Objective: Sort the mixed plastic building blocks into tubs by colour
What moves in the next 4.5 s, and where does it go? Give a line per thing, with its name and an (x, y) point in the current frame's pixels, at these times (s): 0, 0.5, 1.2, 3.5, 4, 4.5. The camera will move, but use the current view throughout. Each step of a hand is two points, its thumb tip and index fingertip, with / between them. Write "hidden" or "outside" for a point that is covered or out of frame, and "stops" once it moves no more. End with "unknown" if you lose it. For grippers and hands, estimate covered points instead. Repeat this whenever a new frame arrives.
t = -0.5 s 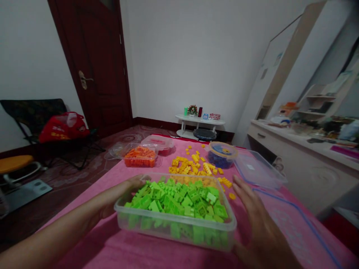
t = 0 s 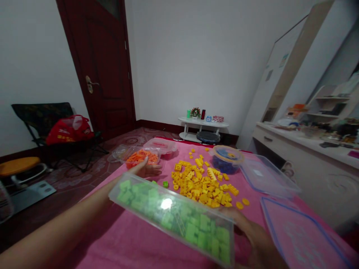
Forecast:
large clear plastic tub: (174, 217) (186, 196) (205, 174) hidden (326, 257) hidden
blue-rimmed lid with black writing: (300, 238) (300, 238) (300, 238) hidden (321, 268) hidden
bunch of green building blocks: (175, 217) (184, 200) (182, 193) stops
right hand: (211, 262)/(208, 226) (219, 199)/(210, 193) (232, 188)/(220, 183) unknown

